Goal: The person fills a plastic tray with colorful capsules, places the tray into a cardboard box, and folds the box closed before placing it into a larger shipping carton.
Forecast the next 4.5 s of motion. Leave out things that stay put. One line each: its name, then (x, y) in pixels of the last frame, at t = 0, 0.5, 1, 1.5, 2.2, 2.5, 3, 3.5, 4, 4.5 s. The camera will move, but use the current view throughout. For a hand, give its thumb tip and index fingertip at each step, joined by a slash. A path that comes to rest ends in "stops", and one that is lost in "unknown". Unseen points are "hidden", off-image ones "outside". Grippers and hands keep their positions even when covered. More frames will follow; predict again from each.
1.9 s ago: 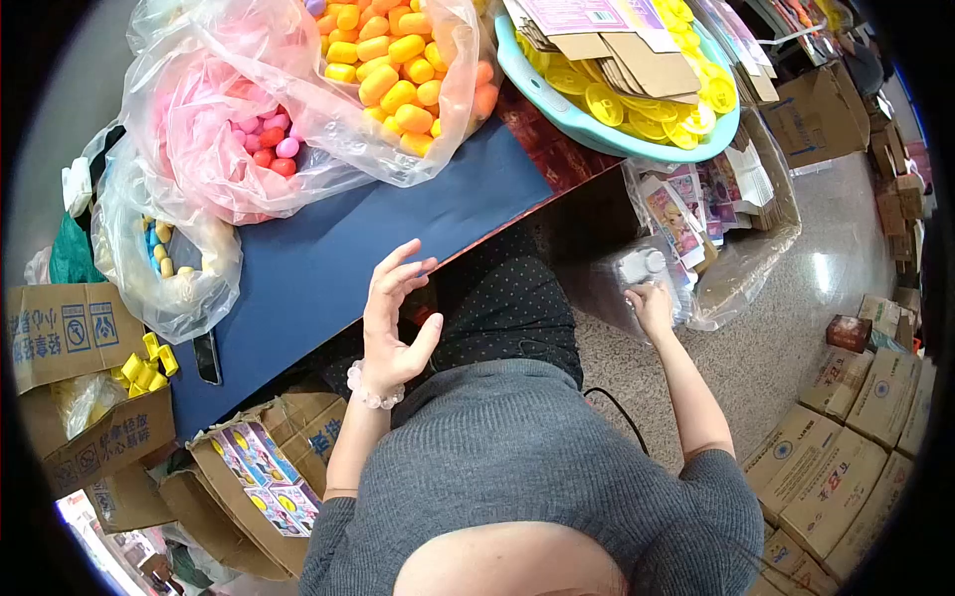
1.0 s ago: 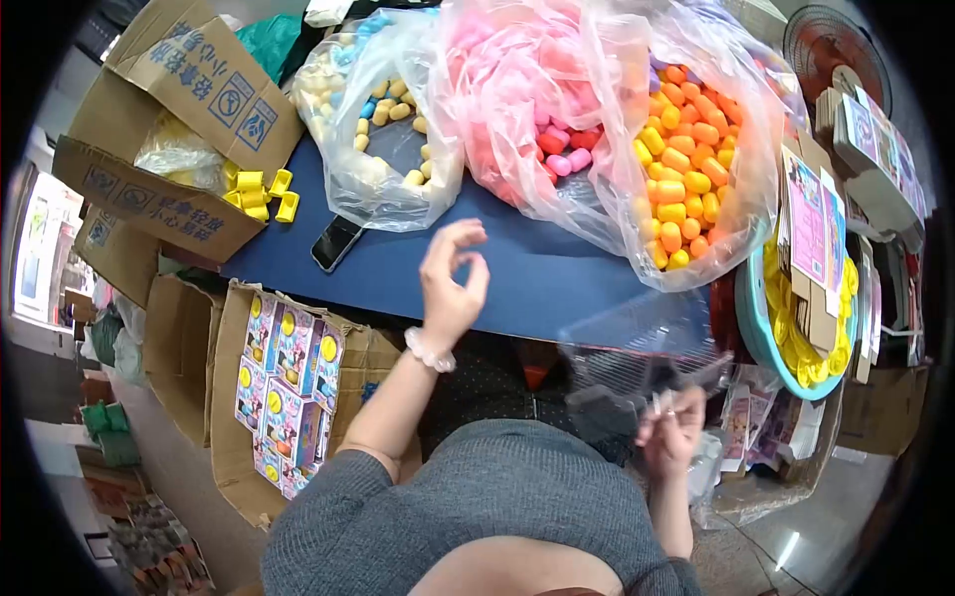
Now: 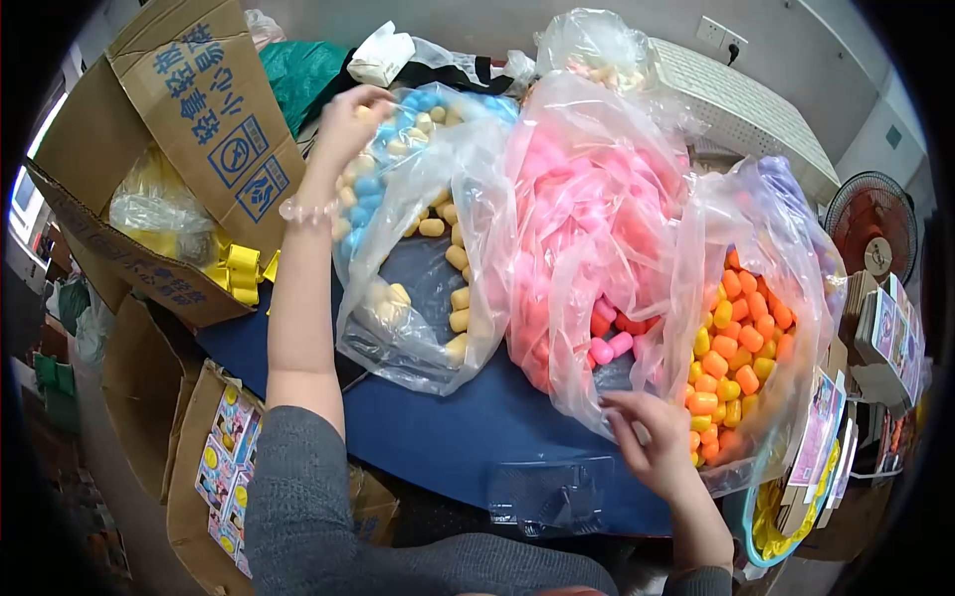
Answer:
plastic bag of beige and blue capsules: (422, 238) (426, 207) (424, 223) (414, 240) stops
beige capsule: hidden hidden hidden (396, 270) (528, 446) stops
blue capsule: hidden hidden hidden (464, 281) (549, 452) stops
pink capsule: hidden hidden hidden hidden hidden hidden (628, 349) (569, 454) stops
red capsule: hidden hidden hidden hidden hidden hidden (622, 329) (542, 488) stops
left hand: (392, 109)/(394, 103) (353, 47)/(360, 59) (385, 149)/(397, 139) (402, 283)/(406, 258) (523, 461)/(539, 428) (596, 388)/(617, 372) (611, 345)/(620, 321) (553, 503)/(555, 481) (551, 492)/(542, 473) (724, 370)/(727, 357)
right hand: (613, 416)/(607, 398) (459, 304)/(450, 280) (469, 251)/(468, 230) (462, 294)/(468, 270) (547, 464)/(554, 432) (597, 347)/(607, 330) (613, 379)/(618, 350) (562, 464)/(573, 440) (725, 410)/(732, 395) (772, 404)/(780, 392)

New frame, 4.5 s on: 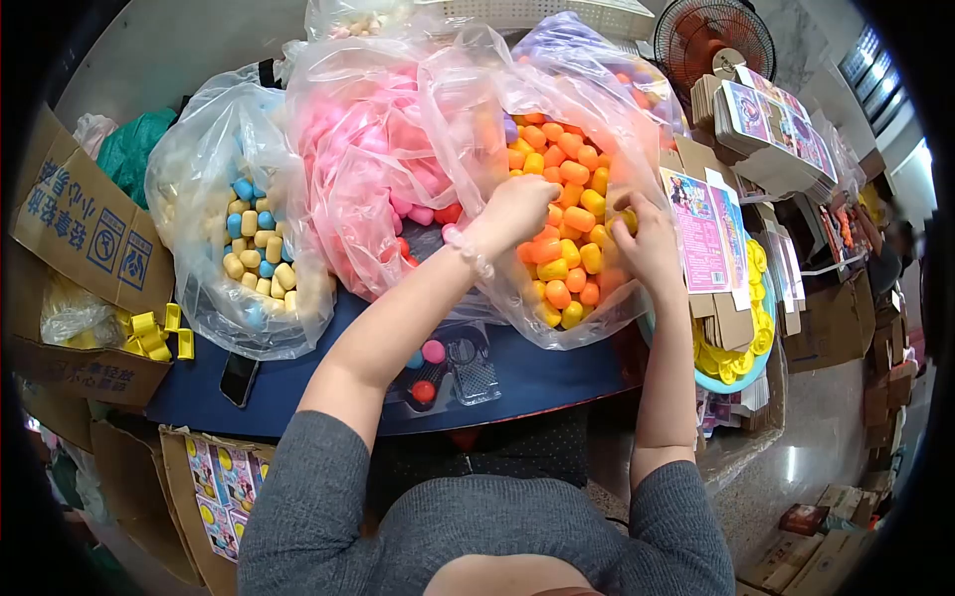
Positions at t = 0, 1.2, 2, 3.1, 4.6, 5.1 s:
purple capsule: hidden (380, 301) (385, 388) stops
orange capsule: hidden (425, 369) (405, 380) stops
yellow capsule: (625, 222) (455, 354) (424, 376) stops
yellow plastic cylinder: hidden hidden hidden (479, 355) hidden (447, 357)
pink printed toy box: (704, 235) (704, 235) (704, 235) (704, 235) (595, 431) (373, 478)
left hand: (549, 212)/(547, 199) (388, 309)/(383, 293) (273, 366)/(272, 362) (385, 400)/(353, 370) (655, 504)/(619, 488) (307, 459)/(258, 445)
right hand: (614, 220)/(621, 205) (448, 376)/(417, 358) (475, 393)/(462, 386) (488, 373)/(492, 332) (600, 515)/(693, 407) (354, 448)/(353, 435)

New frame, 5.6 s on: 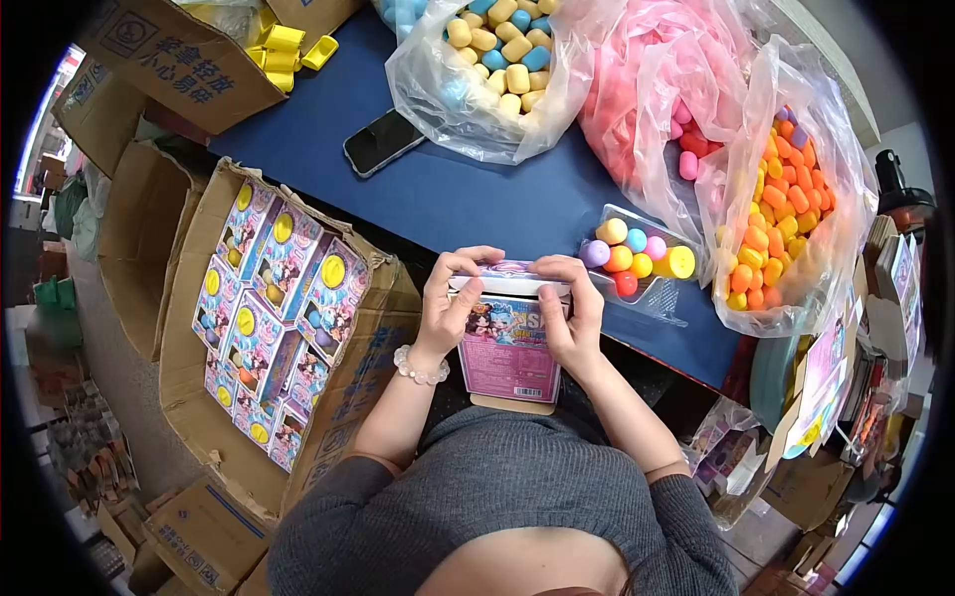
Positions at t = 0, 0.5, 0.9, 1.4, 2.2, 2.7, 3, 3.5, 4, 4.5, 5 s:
clear plastic tray: (637, 264) (637, 264) (637, 264) (637, 264) (644, 268) (655, 299) (668, 312) hidden hidden hidden hidden
beige capsule: (612, 231) (612, 231) (612, 231) (612, 231) (618, 232) (600, 240) (589, 245) (570, 254) hidden hidden hidden
blue capsule: (636, 240) (636, 240) (636, 240) (636, 240) (640, 242) (648, 270) (648, 278) (587, 259) hidden hidden hidden
pink capsule: (655, 247) (655, 247) (655, 247) (655, 247) (663, 265) (668, 277) (668, 285) hidden hidden hidden hidden
red capsule: (624, 283) (624, 283) (624, 283) (624, 283) (631, 286) (636, 310) (636, 320) hidden hidden hidden hidden
purple capsule: (595, 253) (595, 253) (595, 253) (595, 253) (592, 253) (573, 263) (561, 269) (539, 280) hidden hidden hidden
orange capsule: (618, 258) (618, 258) (618, 258) (618, 258) (623, 259) (603, 266) (591, 271) (570, 278) hidden hidden hidden
yellow capsule: (640, 265) (640, 265) (640, 265) (640, 265) (651, 268) (656, 294) (652, 301) hidden hidden hidden hidden
yellow plastic cylinder: (676, 262) (676, 262) (676, 262) (676, 262) hidden hidden (691, 299) hidden hidden hidden hidden
pink printed toy box: (510, 335) (496, 341) (489, 341) (417, 236) (494, 206) (612, 265) (625, 275) (617, 291) (634, 285) (665, 285) (662, 289)
left hand: (475, 279)/(477, 269) (484, 320)/(465, 289) (469, 323)/(444, 305) (296, 205)/(325, 180) (554, 241)/(541, 186) (654, 308)/(640, 244) (665, 321)/(647, 259) (695, 364)/(699, 291) (580, 328)/(651, 299) (598, 336)/(669, 293) (598, 334)/(670, 294)
right hand: (540, 289)/(540, 272) (539, 311)/(525, 275) (507, 330)/(506, 304) (585, 312)/(574, 281) (634, 313)/(651, 222) (632, 335)/(672, 249) (694, 306)/(711, 290) (650, 284)/(638, 272) (687, 297)/(660, 278) (813, 429)/(819, 427) (831, 435)/(830, 437)

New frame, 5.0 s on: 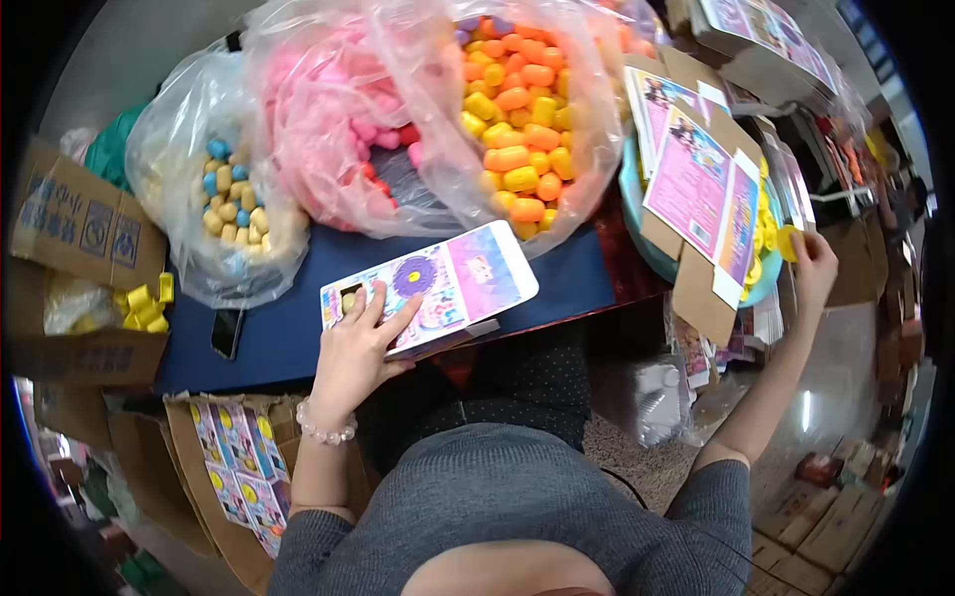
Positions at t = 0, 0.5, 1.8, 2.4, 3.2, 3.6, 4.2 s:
pink printed toy box: (410, 298) (386, 306) (396, 303) (408, 329) (341, 338) (319, 325) (312, 318)
yellow plastic disc: (788, 243) (429, 295) (416, 258) (425, 287) (346, 285) (296, 284) hidden
left hand: (402, 366)/(420, 296) (383, 355)/(386, 307) (368, 329)/(369, 284) (431, 318)/(421, 287) (304, 385)/(316, 298) (321, 356)/(294, 300) (319, 358)/(283, 306)
right hand: (794, 233)/(796, 234) (441, 304)/(442, 288) (415, 257)/(413, 248) (439, 305)/(420, 291) (377, 305)/(368, 231) (350, 281)/(328, 267) (368, 323)/(309, 319)

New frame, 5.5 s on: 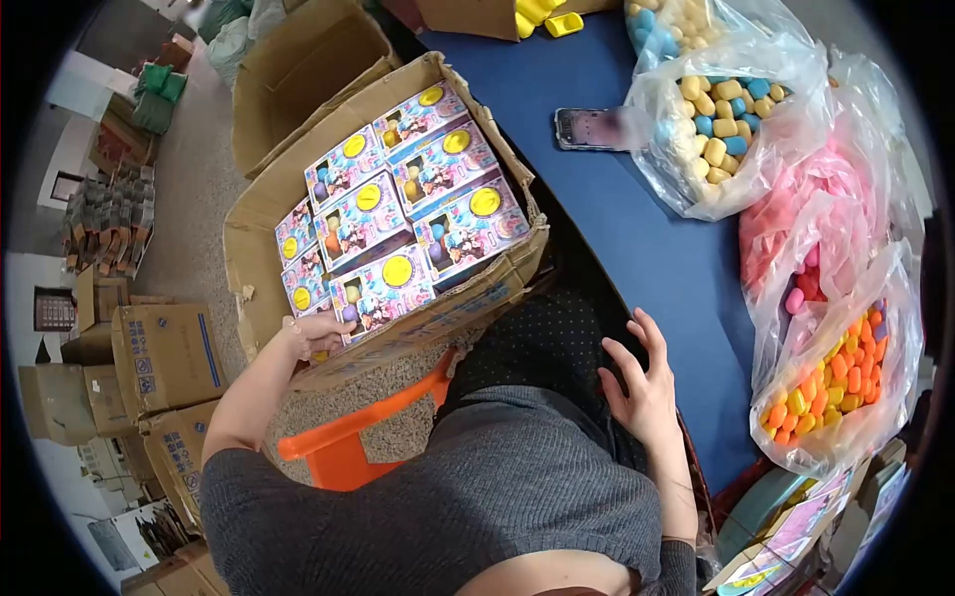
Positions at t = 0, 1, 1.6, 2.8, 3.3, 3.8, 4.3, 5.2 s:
plastic bag of beige and blue capsules: (719, 112) (738, 97) (730, 93) stops
clear plastic tray: hidden (616, 547) (622, 548) (618, 549) (621, 544) (723, 520) (712, 345) (712, 345)
beige capsule: hidden hidden hidden hidden hidden hidden (741, 120) (723, 298)
left hand: (353, 323)/(358, 330) (673, 104)/(669, 99) (694, 429)/(710, 430) (687, 452)/(701, 454) (691, 453)/(705, 453) (731, 265)/(743, 257) (742, 127)/(744, 109) (719, 311)/(739, 295)
right hand: (606, 372)/(608, 343) (591, 570)/(597, 576) (605, 540)/(605, 546) (606, 535)/(602, 534) (605, 547)/(604, 547) (671, 546)/(666, 541) (695, 407)/(677, 418) (726, 351)/(747, 330)

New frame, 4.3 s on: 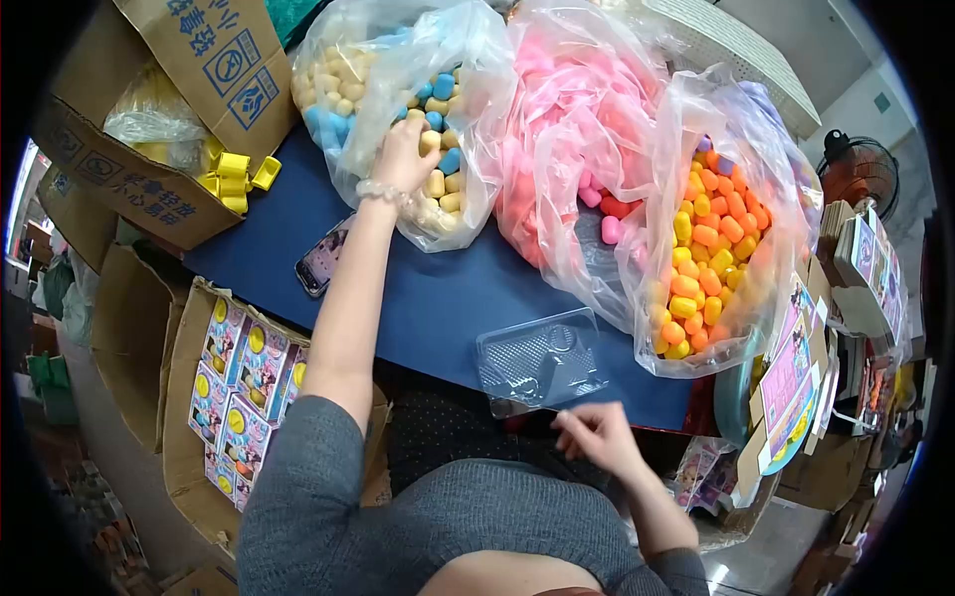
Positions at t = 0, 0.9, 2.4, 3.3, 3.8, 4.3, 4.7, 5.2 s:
beige capsule: (428, 142) (517, 311) stops
red capsule: hidden hidden (634, 235) (574, 336) (560, 318) (568, 333) stops
pink capsule: hidden hidden hidden (516, 352) (530, 355) (539, 363) stops
left hand: (433, 147)/(425, 129) (522, 324)/(529, 296) (578, 181)/(592, 171) (517, 364)/(519, 337) (535, 367)/(542, 342) (531, 369)/(536, 353) (538, 375)/(539, 358) (546, 384)/(548, 359)
right hand: (559, 418)/(556, 433) (558, 346)/(563, 314) (643, 224)/(633, 213) (560, 348)/(576, 312) (560, 334)/(560, 298) (577, 340)/(579, 308) (690, 299)/(704, 277) (665, 303)/(675, 278)

